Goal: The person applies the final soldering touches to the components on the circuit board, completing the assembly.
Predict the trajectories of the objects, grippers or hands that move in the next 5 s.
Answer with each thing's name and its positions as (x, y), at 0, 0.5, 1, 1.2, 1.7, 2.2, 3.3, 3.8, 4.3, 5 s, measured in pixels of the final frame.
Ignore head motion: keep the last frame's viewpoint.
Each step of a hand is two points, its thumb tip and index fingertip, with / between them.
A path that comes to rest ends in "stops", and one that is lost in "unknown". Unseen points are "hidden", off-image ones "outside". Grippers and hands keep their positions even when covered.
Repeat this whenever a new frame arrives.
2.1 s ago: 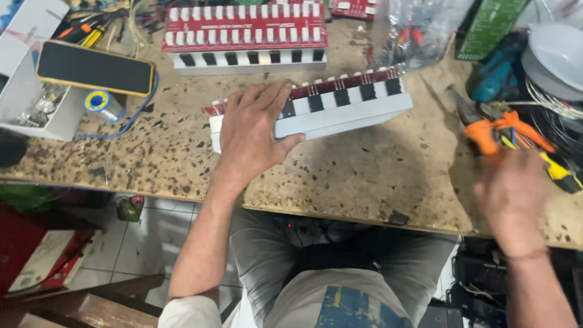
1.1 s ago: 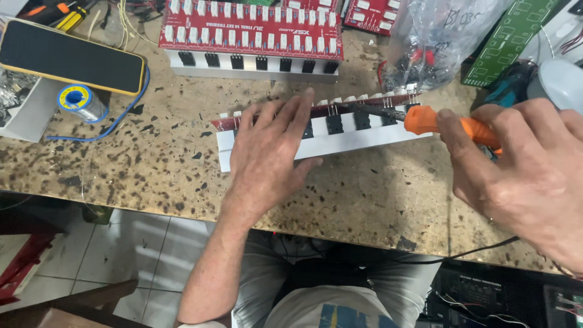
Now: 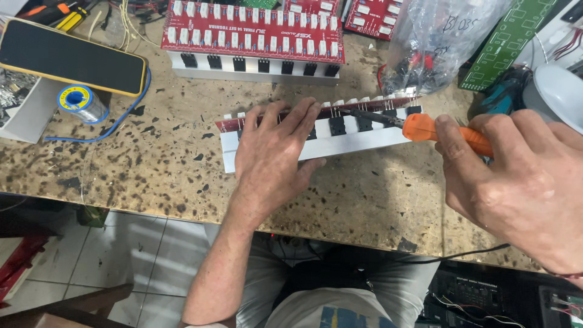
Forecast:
orange-handled soldering iron: (418, 127) (416, 128) (416, 129) (416, 129) (415, 129) (461, 121) (514, 172) (456, 125) (451, 127) (465, 138)
red circuit board on aluminium heatsink: (321, 133) (321, 133) (321, 134) (321, 134) (322, 133) (325, 134) (334, 146) (331, 144) (333, 146) (340, 145)
left hand: (319, 164)/(316, 104) (319, 165)/(316, 105) (320, 164)/(315, 106) (319, 164)/(315, 105) (320, 165)/(315, 105) (320, 166)/(318, 106) (327, 176)/(328, 116) (320, 182)/(307, 112) (320, 181)/(304, 127) (311, 181)/(310, 143)
right hand: (449, 149)/(440, 116) (446, 150)/(438, 117) (446, 155)/(442, 116) (447, 153)/(439, 116) (447, 154)/(443, 116) (493, 153)/(512, 108) (503, 188)/(515, 192) (426, 130)/(429, 148) (424, 134)/(436, 163) (471, 153)/(465, 138)

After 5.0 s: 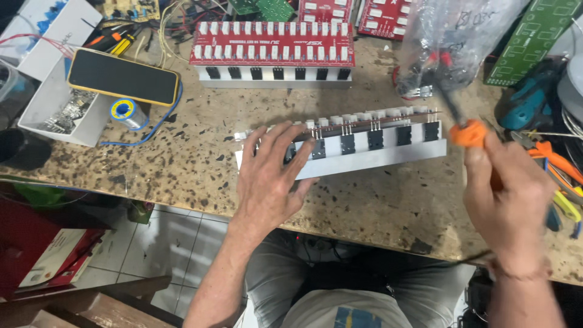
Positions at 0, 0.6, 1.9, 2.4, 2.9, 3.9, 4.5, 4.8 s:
orange-handled soldering iron: (469, 134) (406, 157) (393, 161) (391, 163) (392, 163) (534, 174) (518, 182) (474, 134)
left hand: (315, 178)/(310, 142) (313, 180)/(318, 155) (312, 179)/(316, 154) (311, 181)/(318, 152) (312, 180)/(318, 153) (314, 178)/(319, 150) (307, 184)/(291, 123) (303, 186)/(288, 128)
right hand: (474, 149)/(471, 135) (429, 155)/(409, 145) (405, 167)/(405, 161) (411, 167)/(404, 161) (416, 168)/(405, 160) (542, 194)/(556, 176) (496, 195)/(507, 217) (445, 138)/(471, 170)

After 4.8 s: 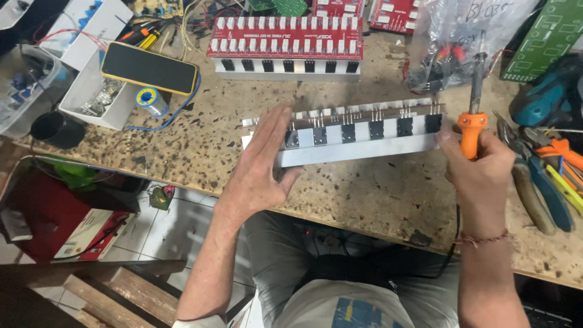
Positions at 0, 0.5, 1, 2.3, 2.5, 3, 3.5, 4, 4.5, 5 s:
orange-handled soldering iron: (472, 123) (471, 127) (472, 128) (470, 127) (482, 129) (431, 162) (421, 159) (413, 163) (410, 166) (410, 166)
left hand: (302, 170)/(286, 111) (314, 173)/(297, 129) (303, 167)/(302, 125) (353, 167)/(367, 137) (344, 166)/(359, 135) (340, 156)/(353, 138) (342, 151)/(356, 138) (338, 148)/(356, 136) (336, 152)/(354, 136) (333, 157)/(352, 135)
right hand: (444, 127)/(468, 159) (440, 135)/(440, 140) (439, 137)/(440, 142) (438, 136)/(440, 152) (481, 143)/(485, 130) (439, 174)/(443, 156) (431, 170)/(435, 152) (447, 171)/(426, 166) (418, 175)/(428, 169) (427, 179)/(426, 174)

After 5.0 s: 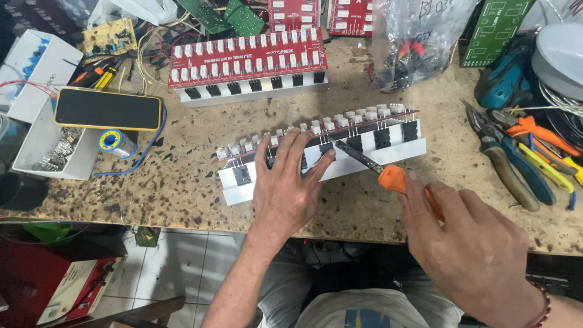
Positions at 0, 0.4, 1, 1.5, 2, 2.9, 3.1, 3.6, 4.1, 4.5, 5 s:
orange-handled soldering iron: (393, 178) (393, 177) (393, 177) (394, 177) (394, 176) (400, 180) (490, 180) outside (527, 187) (485, 145) (443, 129)
left hand: (315, 175)/(330, 152) (320, 178)/(329, 150) (320, 179)/(330, 148) (322, 181)/(331, 148) (323, 182)/(330, 150) (323, 182)/(330, 150) (324, 182)/(330, 147) (324, 179)/(332, 149) stops
right hand: (412, 189)/(410, 184) (418, 187)/(411, 183) (421, 185)/(409, 183) (421, 190)/(409, 179) (424, 189)/(410, 181) (435, 187)/(420, 184) (501, 209)/(508, 193) (571, 244)/(564, 207) (538, 207)/(546, 188) (463, 162)/(482, 177) (421, 145)/(434, 157)

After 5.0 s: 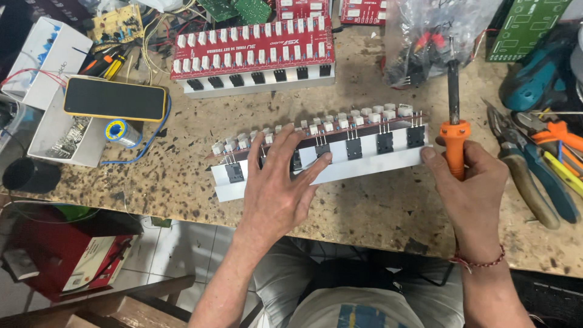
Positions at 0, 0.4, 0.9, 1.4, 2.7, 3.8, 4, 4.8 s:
orange-handled soldering iron: (455, 133) (450, 132) (440, 180) (407, 183) (396, 187) (440, 196) (495, 194) (515, 195)
left hand: (320, 182)/(330, 153) (316, 176)/(327, 150) (321, 180)/(330, 159) (315, 178)/(327, 160) (309, 174)/(325, 160) (312, 182)/(328, 159) (316, 184)/(329, 159) (314, 185)/(320, 159)
right hand: (428, 149)/(442, 163) (427, 149)/(444, 170) (445, 198)/(456, 172) (423, 203)/(419, 173) (407, 208)/(411, 184) (450, 213)/(464, 200) (495, 213)/(517, 194) (517, 218)/(538, 196)

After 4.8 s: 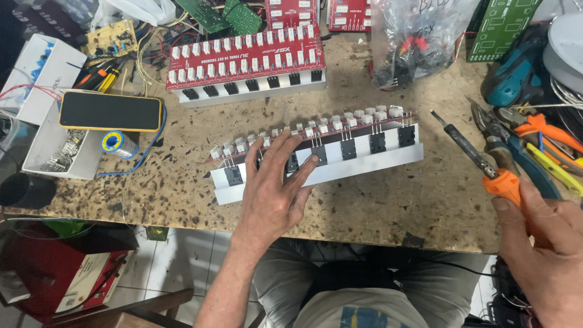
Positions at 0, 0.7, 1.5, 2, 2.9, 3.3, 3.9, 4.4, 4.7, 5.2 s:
orange-handled soldering iron: (501, 184) (501, 176) (434, 125) (434, 134) (447, 131) (437, 133) (440, 136) (441, 133) (485, 154) (434, 178)
left hand: (311, 184)/(315, 158) (309, 187)/(313, 160) (311, 185)/(290, 140) (307, 184)/(289, 148) (295, 198)/(299, 143) (294, 185)/(292, 141) (333, 184)/(315, 139) (347, 175)/(337, 127) (330, 167)/(357, 152) (334, 166)/(352, 155)
right hand: (505, 206)/(523, 183) (512, 195)/(521, 176) (410, 142)/(422, 150) (410, 151)/(421, 161) (420, 147)/(435, 160) (409, 158)/(432, 153) (403, 159)/(422, 156) (415, 159)/(427, 159) (489, 174)/(495, 156) (450, 198)/(449, 170)

